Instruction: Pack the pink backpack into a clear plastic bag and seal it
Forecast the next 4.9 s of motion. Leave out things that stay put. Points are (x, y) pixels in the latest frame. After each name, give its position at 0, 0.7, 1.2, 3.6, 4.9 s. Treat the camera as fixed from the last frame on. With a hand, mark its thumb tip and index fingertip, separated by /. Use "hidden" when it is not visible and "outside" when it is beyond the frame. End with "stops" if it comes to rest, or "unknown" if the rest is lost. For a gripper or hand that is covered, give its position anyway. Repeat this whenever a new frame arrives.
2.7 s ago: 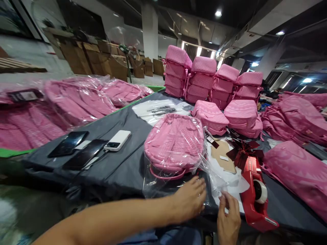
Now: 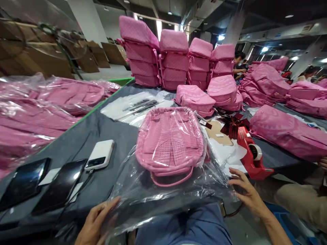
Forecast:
clear plastic bag: (170, 167) (171, 156) (174, 153) (168, 151) (175, 149)
right hand: (231, 192)/(228, 187) (226, 159)/(223, 162) (225, 159)/(221, 161) (241, 171)/(242, 183) (184, 167)/(189, 167)

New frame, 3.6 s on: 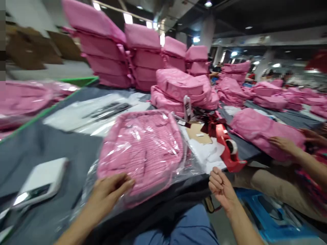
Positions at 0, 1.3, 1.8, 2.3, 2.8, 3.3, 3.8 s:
clear plastic bag: (141, 160) (149, 156) (146, 154) (145, 156) (142, 157) (141, 159) (138, 153)
strip of clear tape: hidden hidden hidden hidden (240, 157) (219, 175) (109, 179)
left hand: (138, 180)/(127, 191) (130, 196)/(127, 190) (120, 185)/(119, 189) (115, 186)/(117, 187) (107, 188)/(114, 184) (114, 183)/(115, 186) (117, 182)/(116, 185)
right hand: (217, 167)/(219, 177) (163, 173)/(168, 172) (175, 166)/(179, 165) (237, 153)/(239, 158) (238, 152)/(240, 157) (224, 172)/(230, 179) (115, 186)/(122, 180)

